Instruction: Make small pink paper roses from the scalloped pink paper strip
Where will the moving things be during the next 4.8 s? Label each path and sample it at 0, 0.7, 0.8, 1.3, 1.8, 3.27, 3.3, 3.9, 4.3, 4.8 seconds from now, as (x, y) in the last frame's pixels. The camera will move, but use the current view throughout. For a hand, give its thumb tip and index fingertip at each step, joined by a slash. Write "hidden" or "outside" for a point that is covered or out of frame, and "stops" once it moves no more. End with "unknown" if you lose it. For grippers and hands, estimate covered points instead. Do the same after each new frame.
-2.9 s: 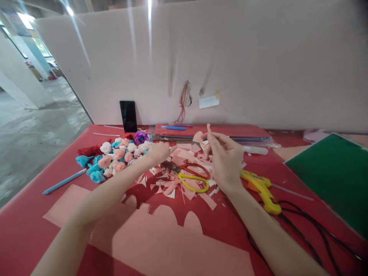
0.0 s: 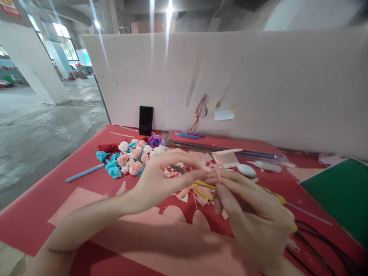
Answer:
small pink paper rosebud: (218, 173) (210, 179) (210, 180) (208, 180) (203, 182) (211, 178) (211, 178) (207, 178) (209, 177) (212, 179)
pink paper petal: (206, 169) (208, 174) (208, 177) (206, 175) (205, 180) (210, 178) (210, 178) (207, 178) (210, 178) (207, 181)
left hand: (202, 170)/(203, 177) (198, 168)/(205, 173) (203, 176)/(211, 184) (206, 183)/(210, 189) (206, 190)/(209, 196) (208, 180)/(214, 183) (208, 180)/(214, 182) (209, 180)/(214, 183) (212, 183)/(212, 179) (203, 172)/(207, 180)
right hand: (215, 180)/(205, 188) (203, 180)/(198, 195) (207, 182)/(199, 203) (203, 186)/(195, 202) (205, 191)/(201, 201) (208, 183)/(201, 184) (207, 182)/(201, 185) (206, 181)/(199, 178) (205, 181)/(202, 176) (207, 184)/(207, 186)

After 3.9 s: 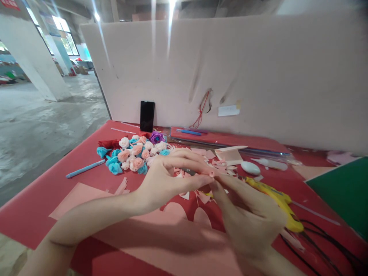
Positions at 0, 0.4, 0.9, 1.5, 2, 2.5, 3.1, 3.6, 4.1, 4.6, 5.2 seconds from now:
small pink paper rosebud: (212, 175) (214, 175) (217, 176) (212, 179) (209, 182) (205, 178) (207, 178) (206, 181) (206, 181) (212, 182) (215, 187)
pink paper petal: (211, 176) (215, 175) (212, 179) (209, 182) (208, 187) (207, 181) (209, 182) (208, 184) (209, 185) (215, 188) (216, 196)
left hand: (214, 178)/(219, 181) (217, 181)/(217, 176) (208, 169)/(211, 178) (213, 182)/(215, 178) (217, 186)/(210, 192) (210, 181)/(205, 186) (218, 182)/(209, 186) (215, 187)/(204, 190) (217, 187)/(204, 190) (220, 189)/(213, 190) (217, 190)/(219, 192)
right hand: (209, 178)/(203, 175) (208, 178)/(206, 173) (211, 182)/(211, 184) (206, 185)/(207, 186) (202, 187)/(204, 194) (201, 184)/(199, 189) (203, 180)/(206, 194) (200, 188)/(197, 188) (202, 191)/(202, 186) (200, 186)/(201, 191) (213, 190)/(208, 187)

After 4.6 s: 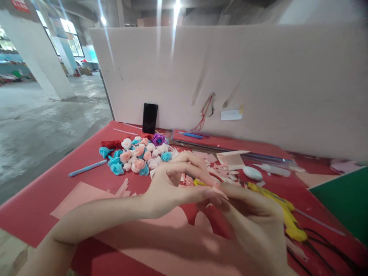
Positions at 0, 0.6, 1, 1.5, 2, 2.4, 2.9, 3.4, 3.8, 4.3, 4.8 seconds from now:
small pink paper rosebud: (217, 186) (220, 192) (216, 193) (205, 198) (199, 202) (198, 199) (199, 199) (209, 189) (209, 182) (211, 186) (210, 188)
pink paper petal: (220, 192) (221, 200) (217, 202) (211, 204) (203, 208) (202, 208) (201, 206) (209, 195) (209, 186) (213, 190) (212, 191)
left hand: (225, 194)/(218, 195) (222, 194)/(224, 196) (223, 198)/(221, 202) (208, 201)/(204, 202) (201, 201)/(202, 203) (206, 208)/(197, 203) (207, 205)/(199, 204) (220, 198)/(206, 196) (214, 184)/(207, 188) (218, 187)/(210, 194) (220, 192)/(212, 192)
right hand: (205, 189)/(205, 195) (216, 194)/(212, 191) (221, 198)/(215, 202) (217, 202)/(213, 209) (205, 210)/(207, 215) (208, 206)/(212, 215) (199, 203)/(208, 230) (203, 194)/(203, 198) (208, 193)/(213, 186) (210, 193)/(213, 192) (212, 193)/(213, 192)

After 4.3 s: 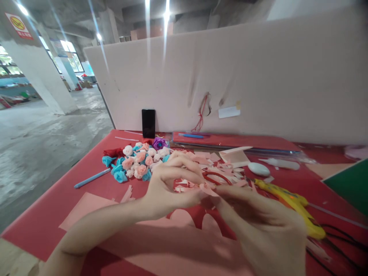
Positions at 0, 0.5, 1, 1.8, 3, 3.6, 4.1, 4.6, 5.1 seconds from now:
small pink paper rosebud: (208, 187) (207, 189) (204, 192) (205, 189) (209, 186) (206, 187) (209, 172) (182, 223) (180, 227)
left hand: (213, 188)/(207, 195) (216, 192)/(209, 193) (214, 191)/(203, 193) (212, 190)/(204, 192) (220, 187)/(208, 191) (210, 185)/(203, 189) (203, 173)/(206, 171) (160, 216)/(163, 216) (161, 215)/(165, 214)
right hand: (208, 194)/(210, 193) (211, 193)/(211, 193) (210, 196)/(206, 196) (201, 190)/(206, 198) (204, 184)/(206, 189) (198, 186)/(202, 194) (209, 180)/(208, 191) (189, 220)/(183, 228) (188, 224)/(181, 231)

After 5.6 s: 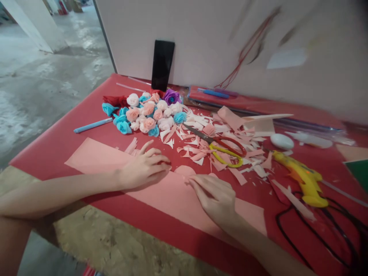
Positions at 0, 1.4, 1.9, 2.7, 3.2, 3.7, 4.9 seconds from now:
small pink paper rosebud: (187, 180) (187, 180) (215, 166) (289, 122) (274, 133) (281, 127) (274, 131)
pink paper petal: hidden (165, 166) (177, 149) hidden hidden (303, 109) (296, 116)
left hand: (166, 169)/(168, 170) (167, 163)/(163, 165) (177, 150)/(177, 145) (278, 124)/(297, 113) (269, 114)/(300, 112) (279, 120)/(286, 121) (278, 136)/(300, 134)
right hand: (194, 179)/(188, 182) (194, 178)/(188, 183) (220, 165)/(215, 166) (272, 130)/(269, 128) (263, 139)/(261, 137) (273, 138)/(275, 137) (256, 135)/(250, 135)

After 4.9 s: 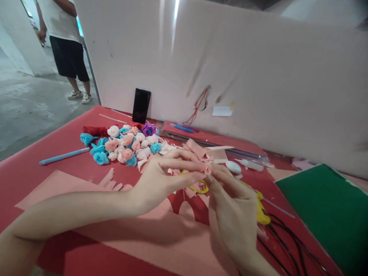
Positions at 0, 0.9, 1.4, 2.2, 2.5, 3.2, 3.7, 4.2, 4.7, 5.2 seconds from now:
small pink paper rosebud: (207, 170) (209, 166) (207, 177) (207, 177) (203, 175) (209, 181) (212, 187) (205, 190) (197, 192) (198, 188)
pink paper petal: (206, 166) (206, 167) (203, 181) (206, 183) (204, 178) (210, 182) hidden hidden hidden hidden
left hand: (207, 175)/(215, 175) (203, 163)/(211, 157) (203, 174)/(209, 173) (204, 179)/(203, 182) (205, 178)/(197, 182) (209, 185)/(205, 189) (217, 190)/(207, 193) (215, 193)/(205, 194) (203, 194)/(195, 195) (202, 197)/(198, 195)
right hand: (201, 172)/(198, 172) (206, 171)/(204, 173) (203, 181)/(203, 188) (198, 179)/(196, 181) (191, 186)/(195, 177) (197, 183)/(197, 183) (198, 184)/(199, 188) (201, 187)/(200, 194) (200, 192)/(198, 210) (199, 191)/(200, 207)

